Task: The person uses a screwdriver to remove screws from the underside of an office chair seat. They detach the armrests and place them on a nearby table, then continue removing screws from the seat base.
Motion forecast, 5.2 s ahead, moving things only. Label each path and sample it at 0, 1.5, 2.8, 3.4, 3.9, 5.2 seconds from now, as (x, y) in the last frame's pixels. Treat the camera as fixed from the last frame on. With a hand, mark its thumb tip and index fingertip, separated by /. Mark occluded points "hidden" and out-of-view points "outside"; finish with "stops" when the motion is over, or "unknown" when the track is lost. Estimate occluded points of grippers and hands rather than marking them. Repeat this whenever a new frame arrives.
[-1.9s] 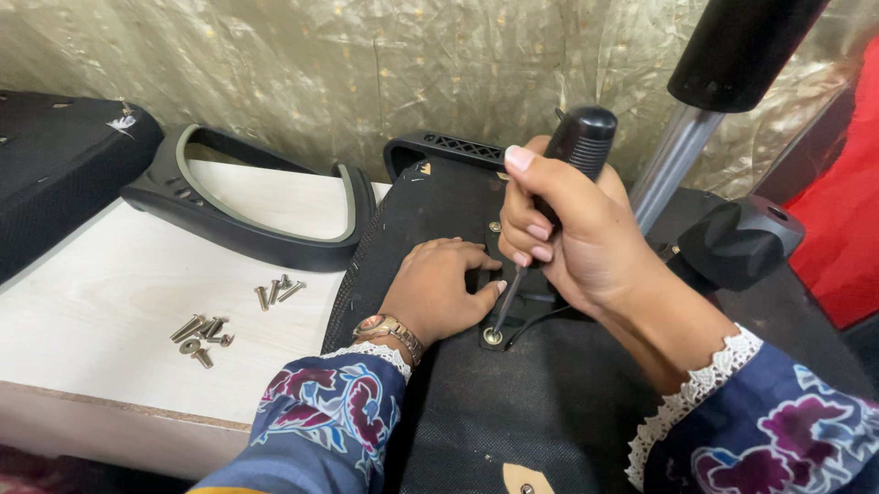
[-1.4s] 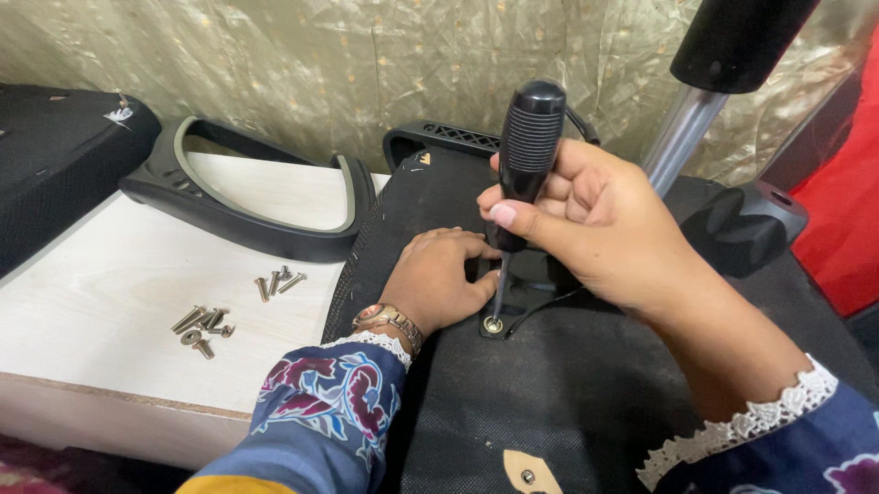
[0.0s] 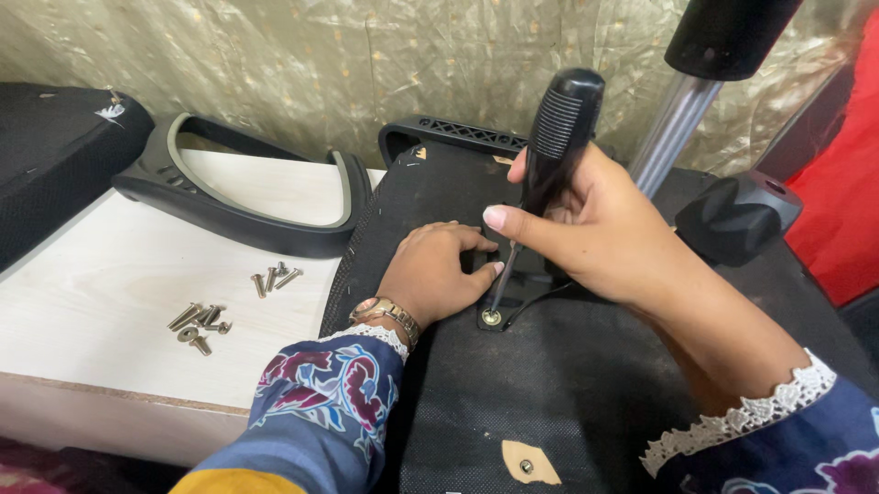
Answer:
black-handled screwdriver: (536, 199) (541, 194) (538, 198) (542, 196) (545, 190) (445, 239)
left hand: (496, 268)/(487, 248) (495, 267)/(489, 247) (495, 266)/(487, 247) (493, 268)/(488, 250) (494, 266)/(487, 247) (445, 204)/(459, 227)
right hand: (498, 218)/(511, 175) (506, 214)/(516, 171) (511, 230)/(519, 179) (509, 220)/(517, 174) (530, 210)/(522, 157) (481, 306)/(504, 281)

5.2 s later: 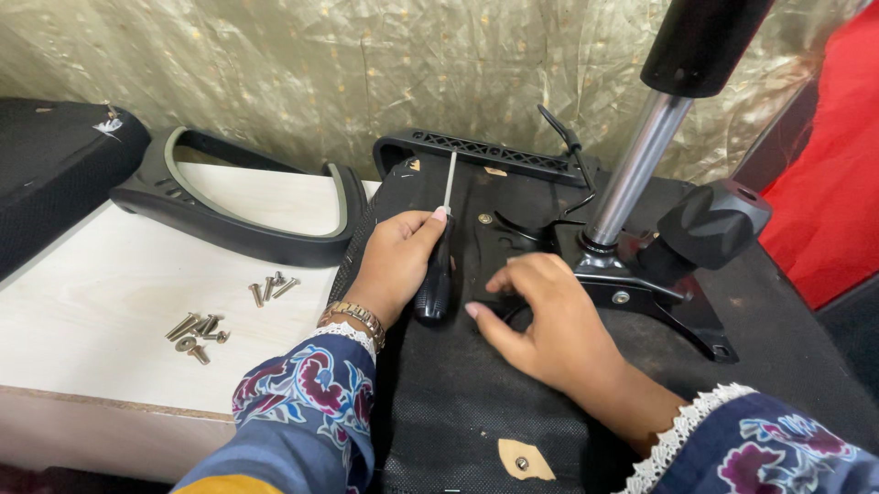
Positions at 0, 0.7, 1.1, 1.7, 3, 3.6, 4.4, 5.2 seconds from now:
right hand: (477, 310)/(498, 286) (484, 328)/(488, 309) (484, 324)/(496, 302) (486, 326)/(489, 305) (483, 325)/(490, 306) (482, 328)/(498, 310) (490, 327)/(494, 295) (479, 332)/(494, 312)

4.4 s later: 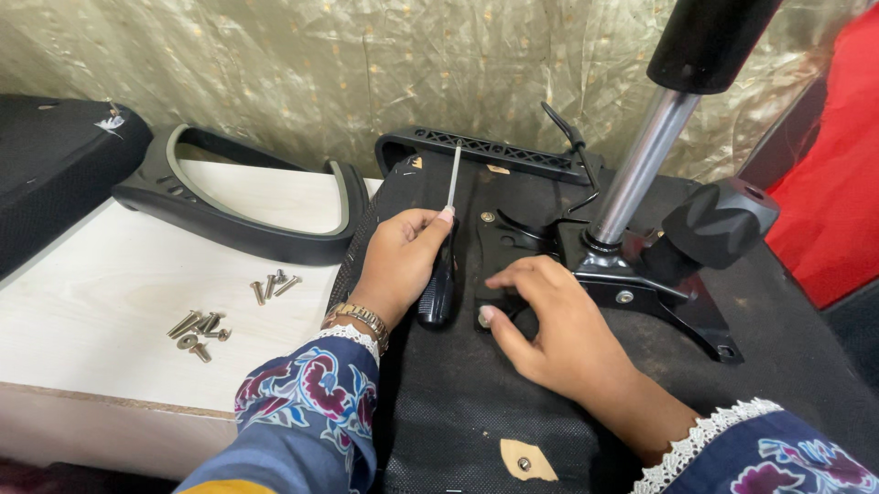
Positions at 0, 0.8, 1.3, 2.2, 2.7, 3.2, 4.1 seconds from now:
right hand: (491, 323)/(495, 290) (480, 328)/(495, 308) (484, 328)/(495, 306) (489, 328)/(488, 302) (487, 328)/(491, 312) (483, 326)/(483, 314) (487, 320)/(479, 313)

